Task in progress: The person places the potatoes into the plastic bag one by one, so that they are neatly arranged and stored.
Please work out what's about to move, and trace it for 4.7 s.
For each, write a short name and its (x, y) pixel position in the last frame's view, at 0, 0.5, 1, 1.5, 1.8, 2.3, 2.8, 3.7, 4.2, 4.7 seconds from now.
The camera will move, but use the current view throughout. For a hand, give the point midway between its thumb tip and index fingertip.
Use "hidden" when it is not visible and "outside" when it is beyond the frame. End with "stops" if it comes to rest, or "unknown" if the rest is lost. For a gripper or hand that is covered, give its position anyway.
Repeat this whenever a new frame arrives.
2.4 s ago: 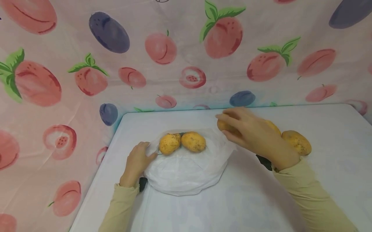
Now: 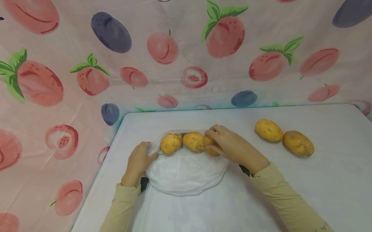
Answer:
right hand: (207, 143) (208, 144) (208, 143) (215, 142) (220, 140) (231, 137) (239, 135) (250, 131) (255, 130) (258, 130)

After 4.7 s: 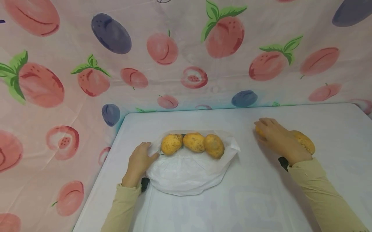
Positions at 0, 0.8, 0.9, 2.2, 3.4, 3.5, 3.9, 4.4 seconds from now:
bright yellow potato: (265, 131) (266, 129) (266, 129) (257, 128) (241, 125) (239, 126) (230, 128) (217, 130)
right hand: (258, 130) (263, 129) (263, 129) (253, 127) (240, 127) (238, 128) (229, 130) (217, 133)

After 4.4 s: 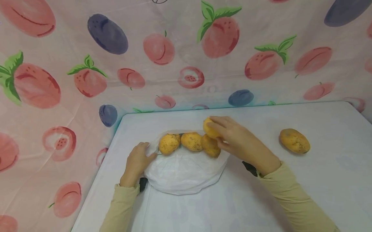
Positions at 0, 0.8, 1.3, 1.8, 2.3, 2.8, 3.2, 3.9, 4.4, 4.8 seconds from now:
bright yellow potato: (213, 128) (195, 135) (186, 145) (178, 152) (175, 159) (173, 163) (172, 164) (172, 164) (172, 164) (175, 164)
right hand: (214, 132) (196, 139) (186, 147) (178, 156) (174, 161) (174, 165) (173, 166) (169, 164) (170, 166) (174, 164)

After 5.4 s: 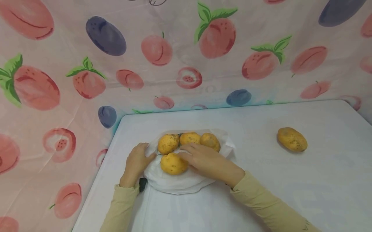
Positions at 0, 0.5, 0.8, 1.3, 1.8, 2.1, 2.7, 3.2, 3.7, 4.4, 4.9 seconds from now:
right hand: (184, 159) (197, 156) (205, 153) (219, 148) (230, 145) (238, 143) (252, 139) (264, 138) (277, 138) (284, 138) (284, 138)

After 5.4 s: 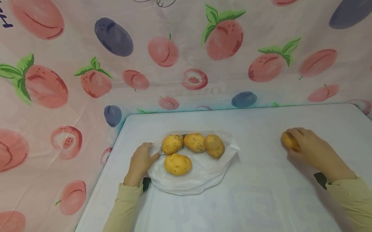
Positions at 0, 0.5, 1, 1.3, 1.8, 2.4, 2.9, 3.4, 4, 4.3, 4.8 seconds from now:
large oblong speckled potato: (293, 142) (285, 140) (277, 140) (272, 139) (264, 138) (257, 134) (248, 131) (236, 128) (218, 132) (209, 137) (202, 144)
right hand: (288, 142) (281, 140) (273, 139) (269, 140) (261, 138) (254, 133) (245, 130) (233, 128) (213, 132) (204, 137) (197, 145)

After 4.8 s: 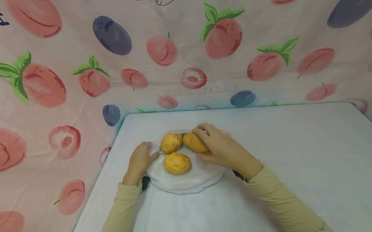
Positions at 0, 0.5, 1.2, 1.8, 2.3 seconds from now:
large oblong speckled potato: (201, 142) (197, 150) (198, 154) stops
right hand: (196, 144) (192, 151) (193, 156) stops

